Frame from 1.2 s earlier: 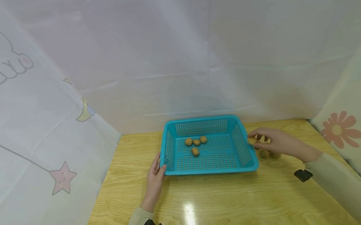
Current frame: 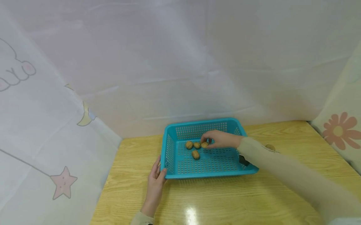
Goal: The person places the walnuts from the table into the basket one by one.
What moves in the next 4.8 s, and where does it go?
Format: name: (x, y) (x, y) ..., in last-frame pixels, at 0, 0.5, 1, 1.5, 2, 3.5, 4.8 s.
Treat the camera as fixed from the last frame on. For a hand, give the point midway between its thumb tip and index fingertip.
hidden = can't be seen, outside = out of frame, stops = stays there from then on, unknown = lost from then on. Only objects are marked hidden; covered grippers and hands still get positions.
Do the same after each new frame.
brown walnut: (205, 145) (202, 152) stops
right hand: (207, 147) (205, 154) (203, 150) (208, 140) (232, 139) (281, 155) (279, 153)

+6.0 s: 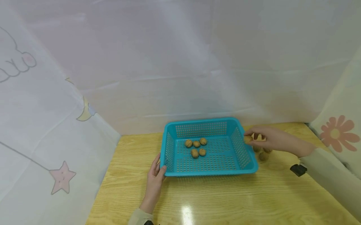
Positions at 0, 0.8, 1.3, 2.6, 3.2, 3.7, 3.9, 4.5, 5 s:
brown walnut: (248, 139) (215, 134) (205, 135) (208, 149) stops
right hand: (251, 140) (218, 136) (208, 137) (210, 143) (226, 138) (252, 140) (260, 142) (271, 146) (270, 147)

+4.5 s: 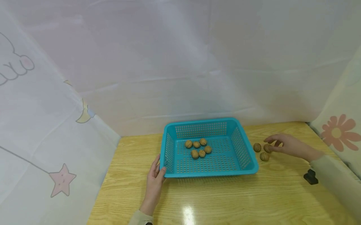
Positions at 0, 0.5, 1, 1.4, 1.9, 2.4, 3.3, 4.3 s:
brown walnut: (268, 148) (268, 148) (268, 145) (266, 141) (248, 134) (220, 130) (210, 142) (213, 143)
right hand: (271, 146) (270, 147) (271, 145) (269, 142) (251, 135) (222, 132) (212, 143) (217, 135)

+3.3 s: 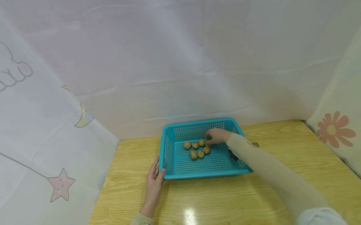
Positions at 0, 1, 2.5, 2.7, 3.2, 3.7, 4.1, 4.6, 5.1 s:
brown walnut: (262, 155) (262, 155) (262, 155) (262, 156) (262, 155) (262, 149) (252, 144) (222, 138) (196, 141)
right hand: (210, 143) (215, 135) (265, 154) (265, 155) (265, 155) (265, 149) (255, 145) (224, 140) (198, 142)

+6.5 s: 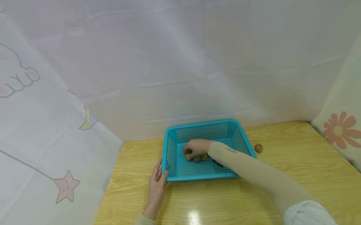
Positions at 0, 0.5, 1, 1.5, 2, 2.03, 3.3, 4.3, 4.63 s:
brown walnut: (258, 148) (258, 148) (258, 148) (258, 148) (258, 148) (258, 148) (261, 147) (214, 145) (201, 152)
right hand: (191, 158) (197, 148) (217, 140) (247, 141) (265, 146) (265, 146) (263, 147) (217, 147) (203, 154)

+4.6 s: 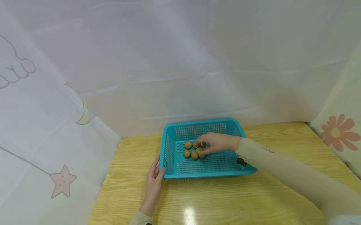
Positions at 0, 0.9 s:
brown walnut: (200, 151) (196, 164)
right hand: (202, 152) (197, 166)

